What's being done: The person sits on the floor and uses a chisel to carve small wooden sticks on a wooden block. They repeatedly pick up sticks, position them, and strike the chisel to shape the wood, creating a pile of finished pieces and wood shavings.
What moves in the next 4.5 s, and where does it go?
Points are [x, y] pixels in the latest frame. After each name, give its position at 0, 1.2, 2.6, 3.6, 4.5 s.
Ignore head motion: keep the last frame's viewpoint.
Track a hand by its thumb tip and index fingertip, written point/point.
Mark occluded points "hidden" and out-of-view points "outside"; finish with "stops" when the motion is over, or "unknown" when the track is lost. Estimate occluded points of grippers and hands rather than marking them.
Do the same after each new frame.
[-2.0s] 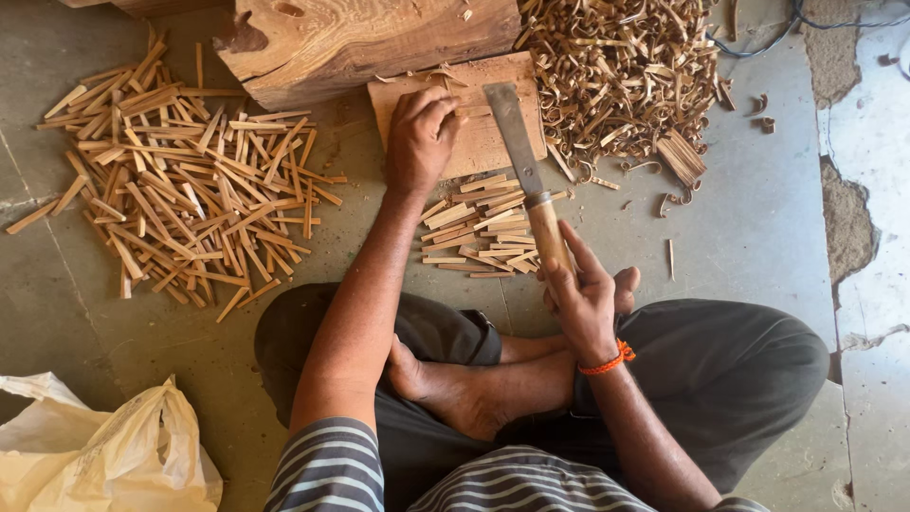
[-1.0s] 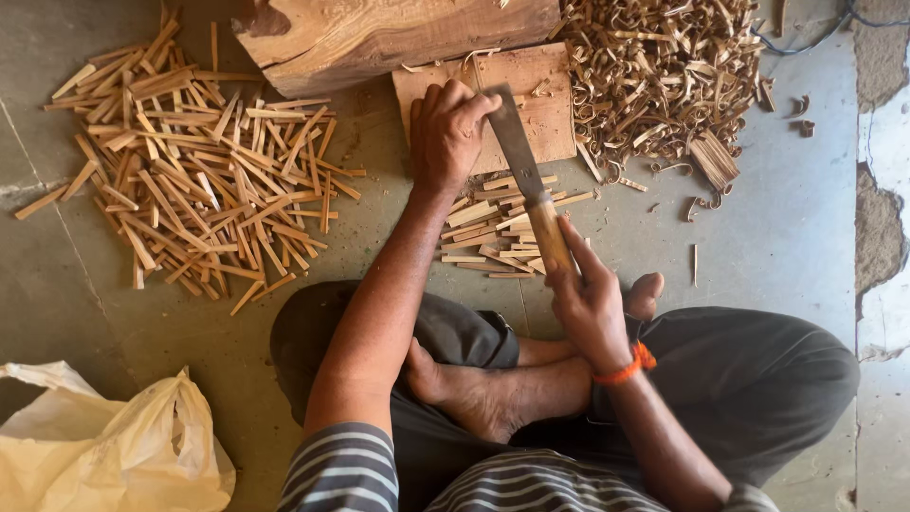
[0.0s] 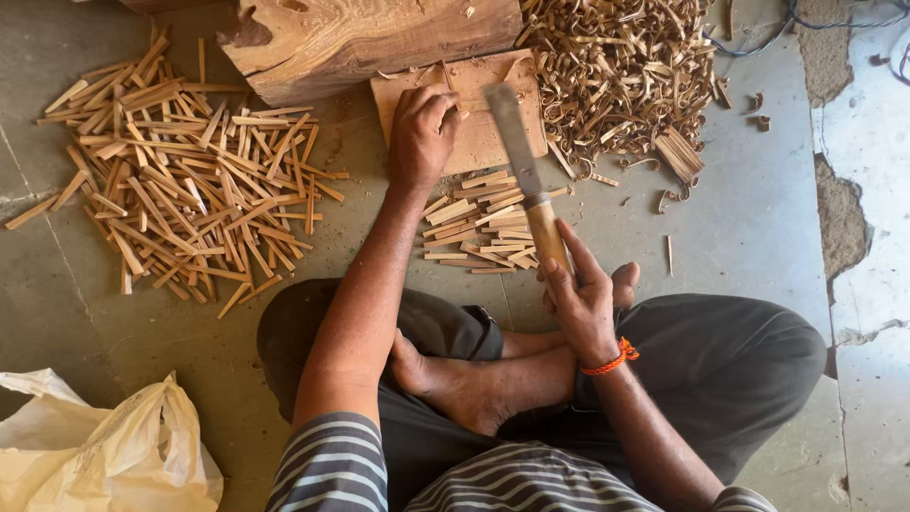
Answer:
wooden-handled flat blade chisel: [532, 189] [549, 195] [555, 203] [550, 198] [489, 151]
thin wooden stick: [469, 107] [452, 101] [433, 200] [478, 95] hidden
left hand: [465, 113]/[455, 102] [456, 101]/[423, 60] [432, 223]/[430, 171] [464, 101]/[457, 99] [460, 111]/[469, 103]
right hand: [549, 264]/[561, 224] [560, 269]/[573, 232] [559, 267]/[571, 229] [562, 269]/[573, 233] [505, 219]/[515, 184]

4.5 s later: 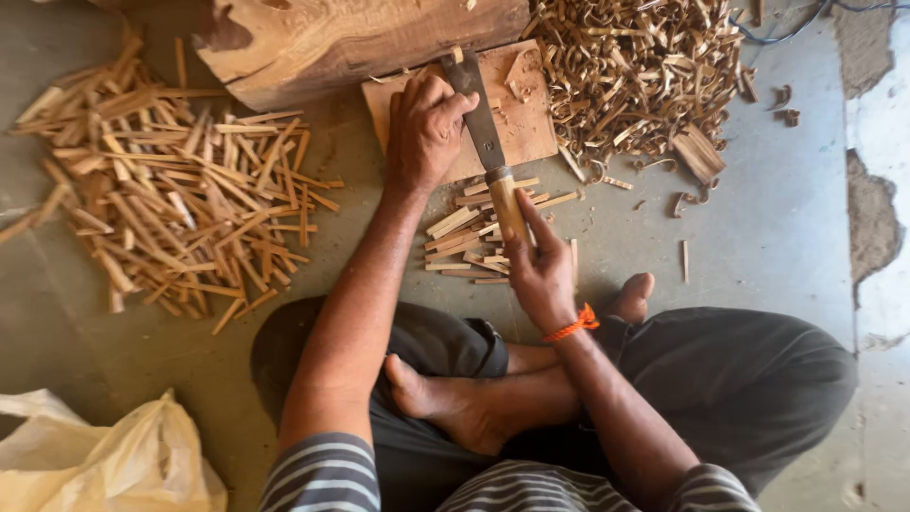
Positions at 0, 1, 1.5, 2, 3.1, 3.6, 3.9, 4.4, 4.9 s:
wooden-handled flat blade chisel: [493, 161] [526, 201] [487, 157] [547, 192] [549, 161] [524, 195] [515, 185] [501, 165] [546, 179]
left hand: [464, 113]/[473, 105] [461, 105]/[465, 92] [463, 101]/[466, 97] [465, 105]/[460, 93] [468, 101]/[460, 82] [459, 106]/[452, 88] [467, 103]/[466, 95] stops
right hand: [509, 235]/[521, 196] [553, 280]/[562, 240] [499, 221]/[513, 180] [562, 274]/[576, 230] [554, 247]/[565, 203] [547, 274]/[556, 232] [537, 263]/[546, 219] [528, 238]/[533, 197] [564, 257]/[574, 217]

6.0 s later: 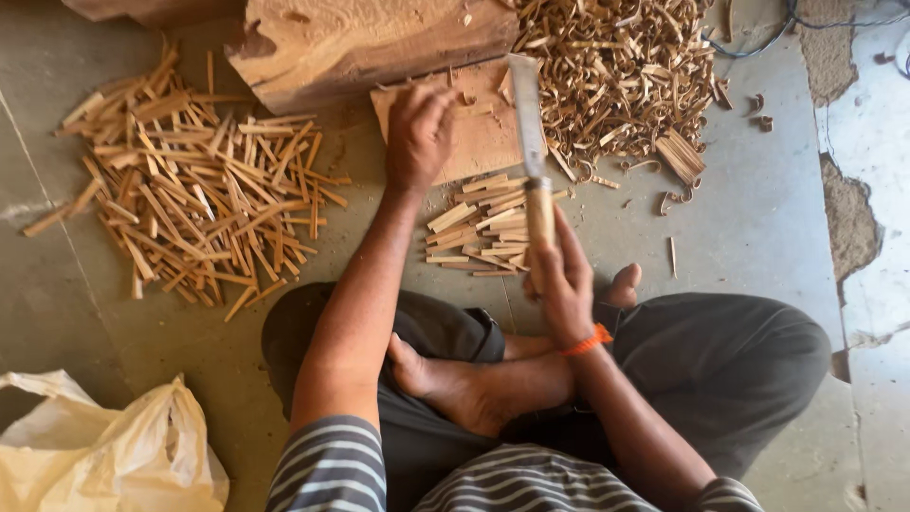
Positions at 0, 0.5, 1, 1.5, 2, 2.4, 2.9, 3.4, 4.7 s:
wooden-handled flat blade chisel: [535, 171] [555, 202] [550, 200] [545, 192] [559, 188] [556, 199] [550, 189] [535, 181] [545, 191]
short flat wooden piece: hidden [476, 92] [476, 92] [493, 69] [436, 105] [392, 131] [342, 163] hidden outside
left hand: [455, 105]/[449, 87] [404, 140]/[369, 111] [465, 161]/[467, 114] [539, 80]/[520, 30] [471, 89]/[461, 90] [590, 55]/[587, 46] [353, 164]/[344, 146] [361, 142]/[354, 126] outside
right hand: [547, 249]/[553, 211] [564, 266]/[573, 234] [559, 266]/[571, 231] [553, 257]/[562, 226] [567, 254]/[574, 221] [556, 257]/[565, 226] [547, 247]/[571, 216] [534, 248]/[551, 218] [541, 260]/[557, 229]

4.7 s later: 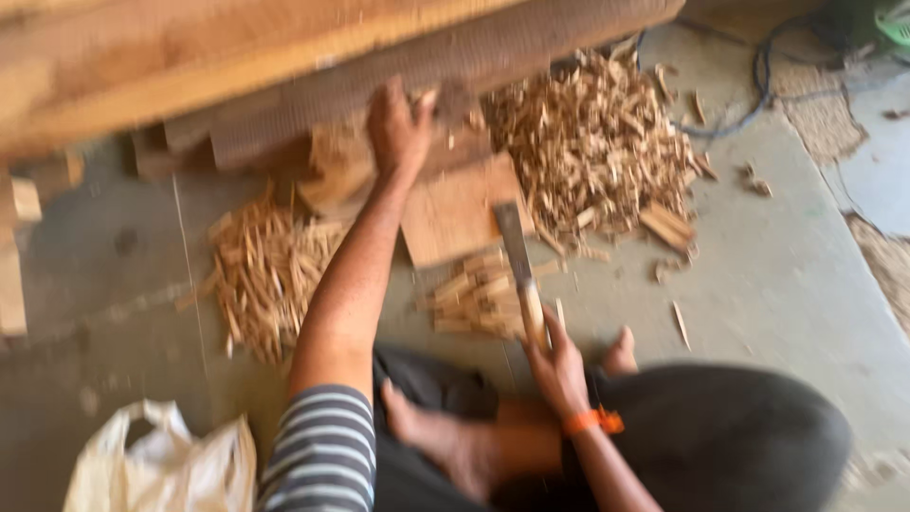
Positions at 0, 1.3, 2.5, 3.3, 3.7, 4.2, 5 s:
wooden-handled flat blade chisel: [523, 277] [490, 257] [498, 260] [502, 262] [506, 266] stops
thin wooden stick: hidden [435, 259] [426, 260] [429, 264] [406, 309] [404, 293] [426, 239]
left hand: [427, 100]/[399, 86] [439, 282]/[433, 263] [423, 272]/[425, 267] [419, 273]/[421, 264] [397, 311]/[402, 303] [404, 300]/[404, 292] [414, 240]/[418, 227]
right hand: [526, 340]/[544, 311] [517, 310]/[534, 284] [518, 315]/[538, 288] [525, 316]/[541, 289] [527, 321]/[543, 292] [528, 321]/[545, 293] [526, 326]/[541, 299]

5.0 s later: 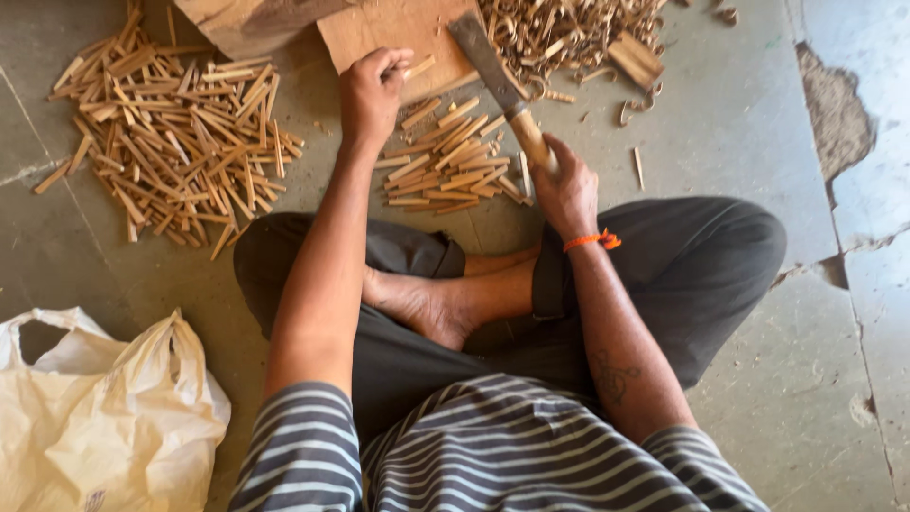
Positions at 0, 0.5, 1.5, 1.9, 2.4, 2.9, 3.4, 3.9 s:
wooden-handled flat blade chisel: [512, 104] [516, 99] [517, 108] [515, 107] [512, 111] [479, 116] [457, 113] [450, 108]
thin wooden stick: [418, 67] [417, 49] [423, 56] [430, 57] [422, 46] [423, 43] [410, 46] hidden
left hand: [403, 69]/[408, 51] [394, 56]/[395, 72] [404, 75]/[403, 64] [424, 67]/[412, 45] [415, 54]/[405, 34] [411, 54]/[400, 31] [405, 56]/[398, 28] [404, 48]/[409, 35]
right hand: [533, 162]/[547, 134] [535, 158]/[551, 129] [535, 170]/[552, 140] [535, 167]/[551, 138] [528, 174]/[547, 144] [505, 185]/[516, 147] [481, 175]/[491, 140] [474, 165]/[481, 129]

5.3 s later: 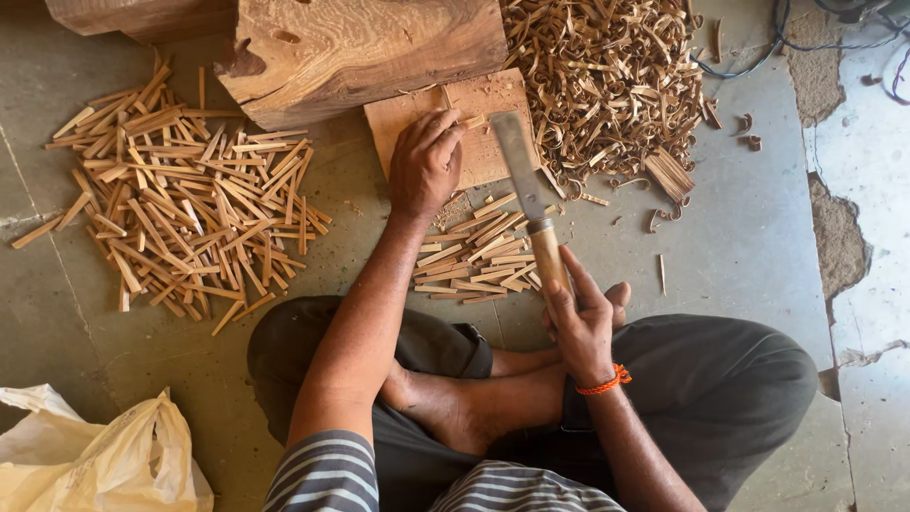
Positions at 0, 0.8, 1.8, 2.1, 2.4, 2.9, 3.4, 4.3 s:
wooden-handled flat blade chisel: [535, 216] [508, 213] [477, 175] [476, 178] [538, 189] [499, 215] [482, 182] [567, 232]
left hand: [458, 140]/[460, 127] [453, 133]/[461, 126] [448, 129]/[456, 120] [450, 133]/[456, 121] [456, 131]/[456, 116] [438, 131]/[440, 114] [441, 132]/[438, 111] [562, 84]/[547, 71]
right hand: [552, 285]/[562, 250] [526, 285]/[538, 247] [490, 250]/[501, 213] [488, 233]/[500, 198] [538, 256]/[553, 222] [516, 279]/[527, 244] [502, 239]/[510, 208] [568, 299]/[584, 263]

